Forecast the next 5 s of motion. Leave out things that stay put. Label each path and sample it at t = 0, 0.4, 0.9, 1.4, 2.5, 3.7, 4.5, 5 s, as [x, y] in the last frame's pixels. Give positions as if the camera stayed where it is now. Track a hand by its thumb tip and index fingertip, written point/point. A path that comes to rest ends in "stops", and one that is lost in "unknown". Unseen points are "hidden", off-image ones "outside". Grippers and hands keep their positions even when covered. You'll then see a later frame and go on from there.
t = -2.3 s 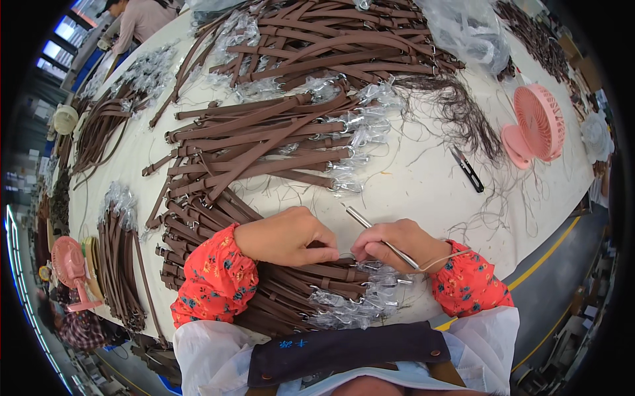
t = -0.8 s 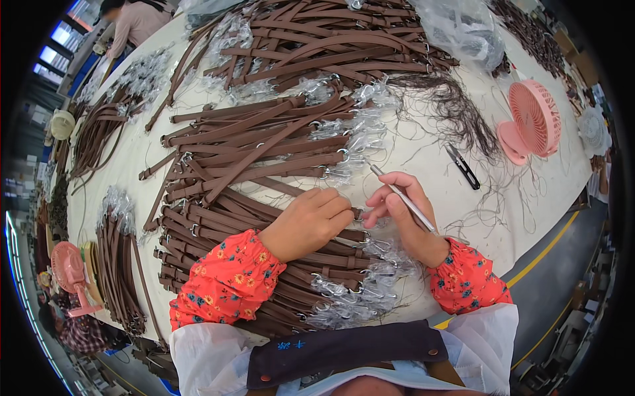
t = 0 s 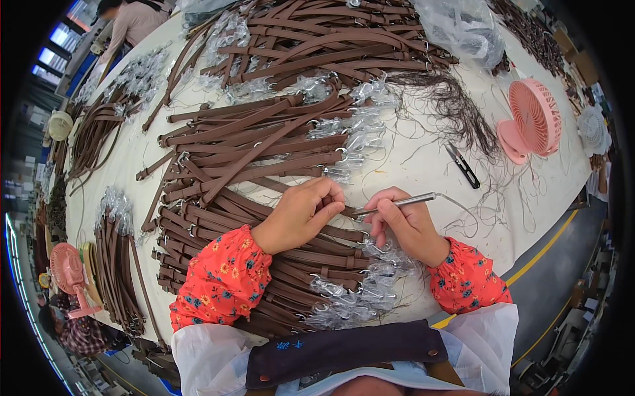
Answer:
left hand: [339, 207]/[338, 201] [337, 204]/[339, 193] [344, 206]/[341, 202] [342, 206]/[340, 202] [338, 219]/[343, 202] [336, 209]/[334, 205] [331, 206]/[339, 194] [333, 219]/[334, 213]

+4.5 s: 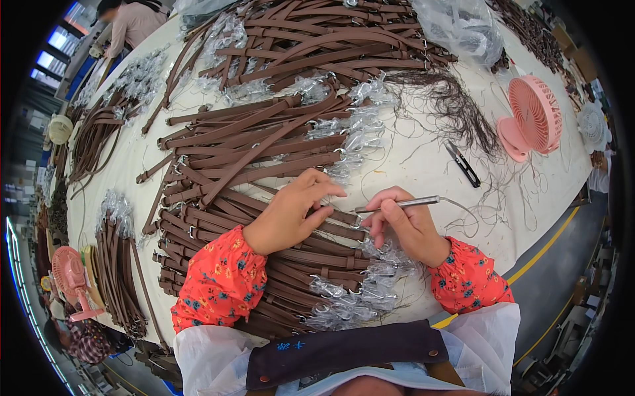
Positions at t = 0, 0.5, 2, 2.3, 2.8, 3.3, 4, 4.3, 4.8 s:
silver corded thread-burning pen: [400, 204] [400, 205] [394, 210] [379, 223] [376, 246] [394, 209] [403, 200] stops
brown strap with metal clasp: [272, 191] [269, 191] [270, 192] [264, 216] hidden hidden hidden hidden hidden
brown strap with metal clasp: [250, 173] [250, 173] [250, 173] [250, 173] [250, 175] [261, 198] stops
left hand: [330, 207]/[338, 195] [332, 220]/[334, 214] [312, 183]/[309, 177] [312, 234]/[319, 229] [303, 180]/[306, 166] [325, 204]/[330, 195] [342, 219]/[338, 212] [338, 219]/[337, 214] [340, 224]/[337, 219]
right hand: [385, 203]/[369, 208] [386, 202]/[371, 210] [380, 211]/[365, 213] [365, 232]/[352, 225] [362, 259]/[351, 252] [378, 213]/[367, 200] [393, 195]/[377, 200] [388, 200]/[374, 207] [384, 201]/[371, 208]

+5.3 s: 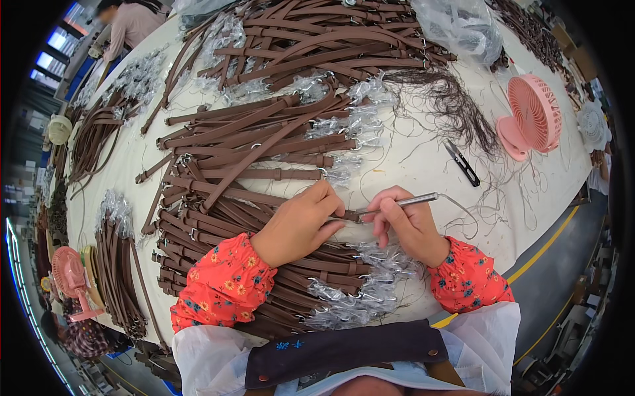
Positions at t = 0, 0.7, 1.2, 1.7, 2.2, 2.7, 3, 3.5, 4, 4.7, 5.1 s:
silver corded thread-burning pen: [400, 203] [398, 206] [400, 204] [403, 199] [407, 193] [398, 205] [398, 205] [398, 204] [397, 204] [393, 216] [400, 208]
brown strap with metal clasp: [263, 199] [263, 199] [263, 199] [262, 197] [262, 198] [263, 198] [263, 198] [263, 197] [263, 197] [259, 212] [259, 207]
brown strap with metal clasp: [249, 173] [249, 173] [249, 173] [249, 173] [249, 173] [249, 173] [249, 173] [249, 173] [249, 173] [249, 173] [262, 194]
right hand: [385, 200]/[371, 209] [381, 203]/[370, 216] [386, 201]/[372, 210] [395, 195]/[378, 196] [404, 186]/[382, 188] [382, 204]/[368, 213] [381, 204]/[367, 213] [383, 202]/[369, 208] [382, 202]/[368, 207] [376, 216]/[368, 212] [386, 209]/[375, 198]

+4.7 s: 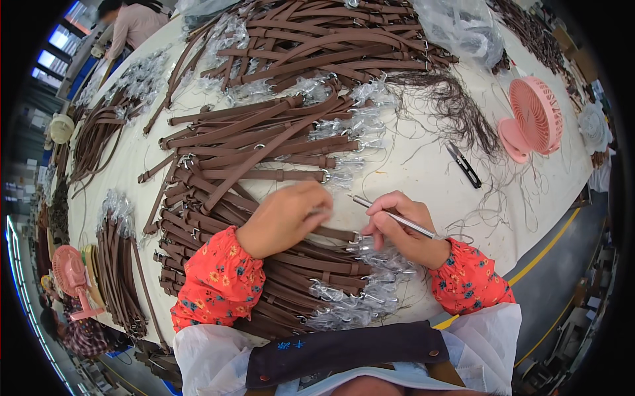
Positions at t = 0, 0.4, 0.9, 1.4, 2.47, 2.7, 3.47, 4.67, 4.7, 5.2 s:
silver corded thread-burning pen: [395, 218] [401, 209] [402, 201] [397, 209] [399, 207] [398, 210] [396, 210] [398, 205] stops
brown strap with metal clasp: [251, 174] [264, 195] stops
left hand: [322, 213]/[326, 201] [337, 217]/[341, 202] [339, 216]/[343, 210] [333, 220]/[332, 216] [332, 222]/[332, 217] [334, 218]/[329, 211] [332, 217]/[329, 210] [312, 189]/[309, 178] [305, 182]/[303, 171] [333, 220]/[333, 210]
right hand: [378, 217]/[370, 213] [388, 211]/[377, 199] [390, 200]/[375, 195] [380, 208]/[366, 210] [385, 206]/[370, 210] [380, 212]/[366, 216] [378, 212]/[365, 215] [385, 205]/[371, 207] [386, 205]/[372, 206] [385, 206]/[376, 200]

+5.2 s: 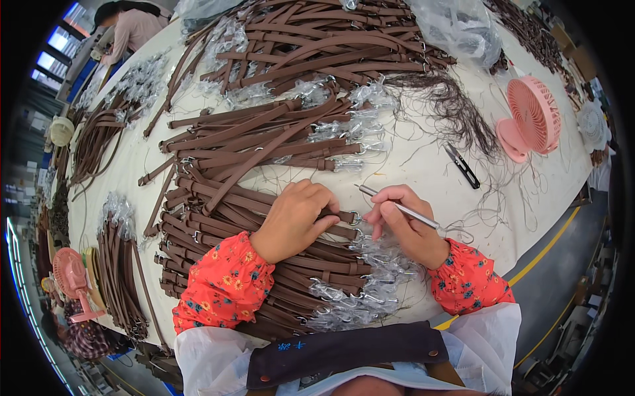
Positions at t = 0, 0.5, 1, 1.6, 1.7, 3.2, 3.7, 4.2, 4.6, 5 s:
silver corded thread-burning pen: [399, 207] [400, 204] [402, 199] [398, 206] [398, 206] [398, 207] [398, 207] [386, 217] [387, 224] [383, 214]
brown strap with metal clasp: [265, 198] [264, 197] [264, 196] [265, 195] [265, 195] [265, 196] [266, 196] [258, 229] hidden hidden
brown strap with metal clasp: [259, 160] [259, 160] [259, 160] [259, 160] [259, 160] [259, 160] [259, 160] [259, 160] [260, 163] [267, 188]
left hand: [333, 222]/[332, 212] [335, 218]/[335, 209] [339, 215]/[341, 210] [337, 213]/[334, 209] [337, 215]/[335, 210] [338, 213]/[336, 206] [339, 212]/[336, 207] [327, 249]/[331, 241] [317, 190]/[326, 167] [346, 227]/[349, 212]
right hand: [384, 207]/[375, 202] [387, 205]/[378, 198] [392, 197]/[377, 197] [381, 206]/[368, 212] [381, 206]/[368, 212] [382, 206]/[368, 212] [382, 206]/[368, 212] [373, 220]/[364, 214] [370, 231]/[362, 225] [369, 225]/[365, 215]

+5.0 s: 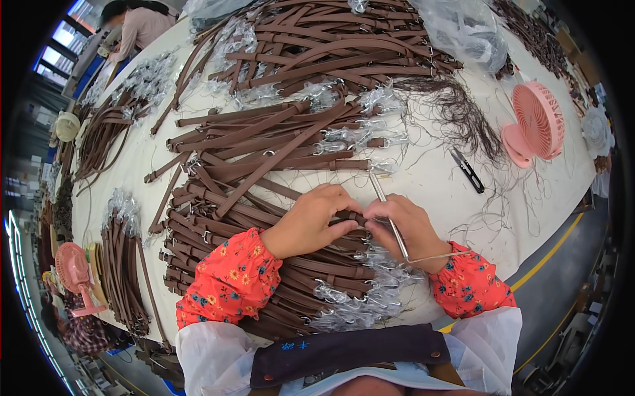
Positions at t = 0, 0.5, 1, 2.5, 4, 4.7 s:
silver corded thread-burning pen: [389, 217] [396, 209] [412, 202] [409, 209] [414, 205] [414, 205]
left hand: [351, 228]/[355, 214] [351, 227]/[361, 209] [357, 222]/[358, 217] [346, 205]/[346, 195] [345, 221]/[346, 211] [348, 216]/[349, 208]
right hand: [374, 227]/[371, 217] [381, 215]/[379, 207] [401, 204]/[389, 178] [389, 207]/[376, 215] [399, 203]/[383, 204] [401, 200]/[385, 202]

